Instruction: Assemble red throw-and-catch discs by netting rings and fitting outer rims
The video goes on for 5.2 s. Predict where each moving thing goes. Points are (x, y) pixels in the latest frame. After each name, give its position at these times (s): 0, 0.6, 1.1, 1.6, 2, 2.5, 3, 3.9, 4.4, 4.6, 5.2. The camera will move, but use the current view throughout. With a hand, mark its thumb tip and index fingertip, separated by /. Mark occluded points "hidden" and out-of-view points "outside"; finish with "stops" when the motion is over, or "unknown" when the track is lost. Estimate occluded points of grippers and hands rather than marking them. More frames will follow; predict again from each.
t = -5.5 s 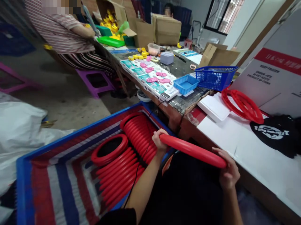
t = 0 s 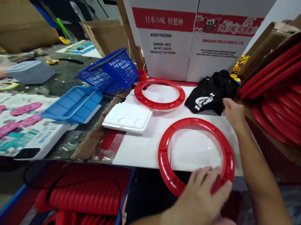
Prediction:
red plastic ring: (196, 157) (187, 154) (189, 151) (190, 151) (190, 153) (192, 151) (189, 159) stops
black mesh net with Throw Ball logo: (204, 102) (230, 121) (214, 134) (199, 150) (187, 160) (184, 153) (184, 153) (185, 152) stops
left hand: (230, 210)/(225, 176) (180, 123)/(180, 120) (175, 122)/(178, 121) (202, 129)/(205, 126) (182, 137)/(186, 138) (195, 126)/(189, 130) (184, 127)/(180, 128) (193, 125)/(191, 126) (194, 122)/(193, 124) (196, 122)/(195, 124) (195, 122)/(196, 123)

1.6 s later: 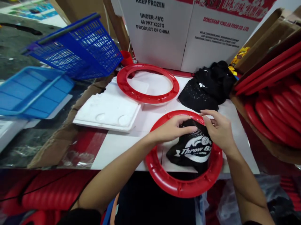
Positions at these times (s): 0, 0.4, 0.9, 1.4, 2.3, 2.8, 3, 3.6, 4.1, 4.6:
red plastic ring: (183, 154) (183, 153) (185, 152) (182, 159) stops
black mesh net with Throw Ball logo: (193, 149) (179, 158) (176, 150) (176, 150) (177, 149) stops
left hand: (199, 131)/(201, 125) (175, 136)/(179, 138) (190, 124)/(183, 128) (177, 125)/(173, 125) (187, 122)/(185, 123) (189, 119)/(188, 121) (190, 119)/(190, 121) (189, 118)/(191, 120) (188, 119)/(191, 120) (187, 118)/(191, 121)
right hand: (203, 118)/(199, 115) (192, 139)/(188, 135) (191, 134)/(193, 136) (189, 127)/(185, 128) (194, 123)/(192, 125) (195, 120)/(195, 124) (197, 121)/(196, 124) (194, 120)/(194, 124) stops

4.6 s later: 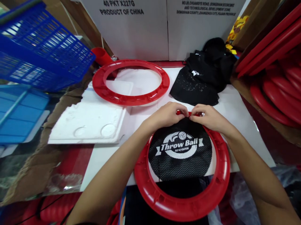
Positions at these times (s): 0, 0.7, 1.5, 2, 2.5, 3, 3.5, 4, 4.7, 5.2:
red plastic ring: (182, 166) (184, 158) (178, 139) (178, 141) (178, 140) (179, 140) (180, 145) (178, 173) (176, 167) (178, 168)
black mesh net with Throw Ball logo: (180, 149) (186, 144) (180, 133) (175, 138) (175, 137) (176, 137) (178, 140) (175, 161) (172, 154) (174, 152)
left hand: (183, 116)/(188, 118) (186, 151)/(187, 143) (182, 163)/(187, 159) (170, 173)/(175, 175) (170, 176)/(174, 179) (169, 170)/(174, 173) (167, 162)/(168, 161) (165, 140)/(168, 138) (169, 125)/(171, 126) (169, 119)/(171, 120)
right hand: (190, 117)/(191, 120) (192, 113)/(193, 115) (194, 152)/(187, 151) (183, 172)/(178, 171) (185, 172)/(176, 176) (186, 174)/(178, 177) (173, 195)/(167, 185) (180, 140)/(173, 139) (174, 127)/(171, 127) (172, 117)/(174, 119)

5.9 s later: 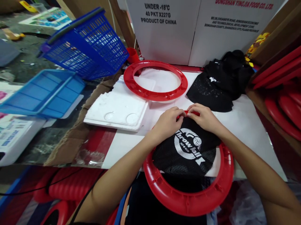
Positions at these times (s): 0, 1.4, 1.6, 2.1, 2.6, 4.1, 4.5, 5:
red plastic ring: (189, 162) (199, 172) (198, 172) (197, 172) (197, 172) (187, 176) stops
black mesh net with Throw Ball logo: (187, 146) (199, 165) (199, 162) (197, 161) (196, 160) (187, 166) stops
left hand: (183, 116)/(186, 118) (191, 125)/(191, 126) (191, 123)/(191, 124) (188, 124)/(193, 125) (186, 124)/(192, 126) (177, 127)/(176, 127) (178, 125)/(177, 124) (178, 125)/(177, 124)
right hand: (188, 114)/(187, 117) (198, 126)/(194, 127) (198, 123)/(194, 124) (196, 121)/(193, 122) (194, 119)/(193, 120) (200, 131)/(202, 131) (199, 126)/(201, 130) (199, 126)/(200, 130)

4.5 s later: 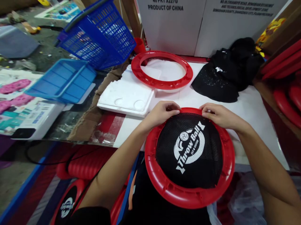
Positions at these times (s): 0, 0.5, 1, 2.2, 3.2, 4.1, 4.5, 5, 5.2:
red plastic ring: (190, 157) (189, 157) (190, 155) (189, 157) (189, 157) (204, 138) (205, 148) (197, 150) (197, 149)
black mesh net with Throw Ball logo: (189, 149) (188, 150) (189, 148) (189, 149) (188, 149) (199, 133) (200, 143) (194, 143) (193, 142)
left hand: (181, 112)/(180, 111) (181, 111)/(180, 110) (182, 111)/(182, 110) (176, 113)/(185, 114) (179, 114)/(181, 115) (174, 139)/(168, 143) (190, 121)/(190, 115) (186, 112)/(183, 112) (182, 109)/(180, 113)
right hand: (202, 113)/(204, 117) (202, 114)/(203, 118) (197, 112)/(198, 116) (194, 111)/(195, 114) (188, 111)/(187, 114) (208, 116)/(207, 112) (207, 117)/(205, 117) (214, 113)/(211, 115) (215, 111)/(211, 113)

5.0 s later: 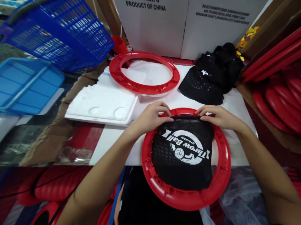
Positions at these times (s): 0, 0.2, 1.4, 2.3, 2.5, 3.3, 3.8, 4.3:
red plastic ring: (186, 159) (187, 158) (185, 156) (190, 173) (190, 173) (188, 170) (190, 175) (189, 171)
black mesh net with Throw Ball logo: (183, 151) (183, 151) (182, 151) (185, 168) (185, 168) (184, 165) (185, 166) (184, 162)
left hand: (174, 119)/(171, 119) (170, 116)/(168, 119) (176, 121)/(174, 120) (181, 139)/(180, 133) (180, 137)/(181, 135) (176, 125)/(173, 128) (175, 125)/(172, 128) (180, 121)/(179, 124)
right hand: (202, 119)/(200, 120) (203, 116)/(199, 118) (204, 117)/(200, 116) (197, 127)/(192, 126) (197, 136)/(190, 133) (197, 124)/(194, 127) (192, 124)/(189, 127) (188, 121)/(187, 125)

